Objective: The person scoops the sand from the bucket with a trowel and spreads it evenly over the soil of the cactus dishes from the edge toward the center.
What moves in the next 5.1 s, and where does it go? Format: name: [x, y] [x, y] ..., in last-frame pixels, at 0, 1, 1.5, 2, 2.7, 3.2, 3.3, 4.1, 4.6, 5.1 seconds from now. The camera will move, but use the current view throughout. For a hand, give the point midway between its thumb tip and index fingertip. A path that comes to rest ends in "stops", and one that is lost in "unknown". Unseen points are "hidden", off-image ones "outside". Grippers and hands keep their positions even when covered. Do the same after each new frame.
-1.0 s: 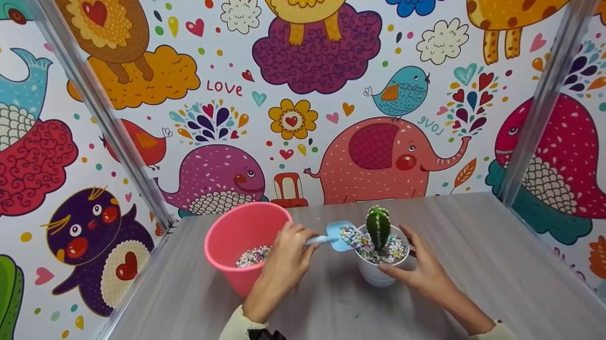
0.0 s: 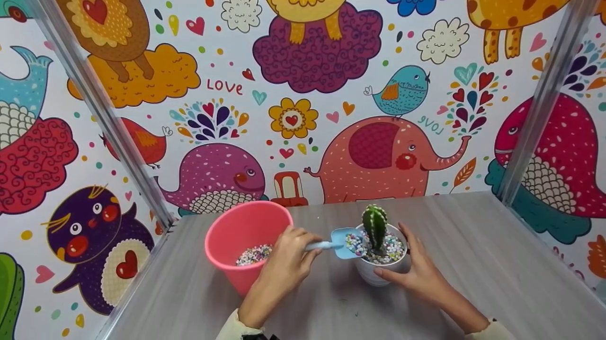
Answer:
light blue plastic trowel: [338, 244] [340, 250] [341, 253] [349, 256] [347, 254] [347, 254] [350, 257] [354, 257] [348, 253] [338, 248]
left hand: [325, 251] [327, 257] [329, 260] [338, 263] [336, 261] [340, 263] [342, 264] [343, 261] [336, 257] [327, 252]

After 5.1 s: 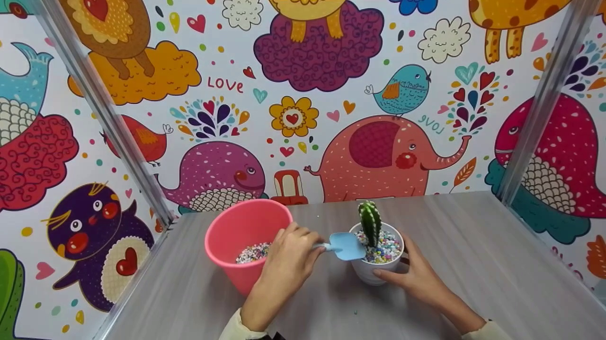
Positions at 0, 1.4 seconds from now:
light blue plastic trowel: [338, 246] [268, 227]
left hand: [327, 251] [249, 241]

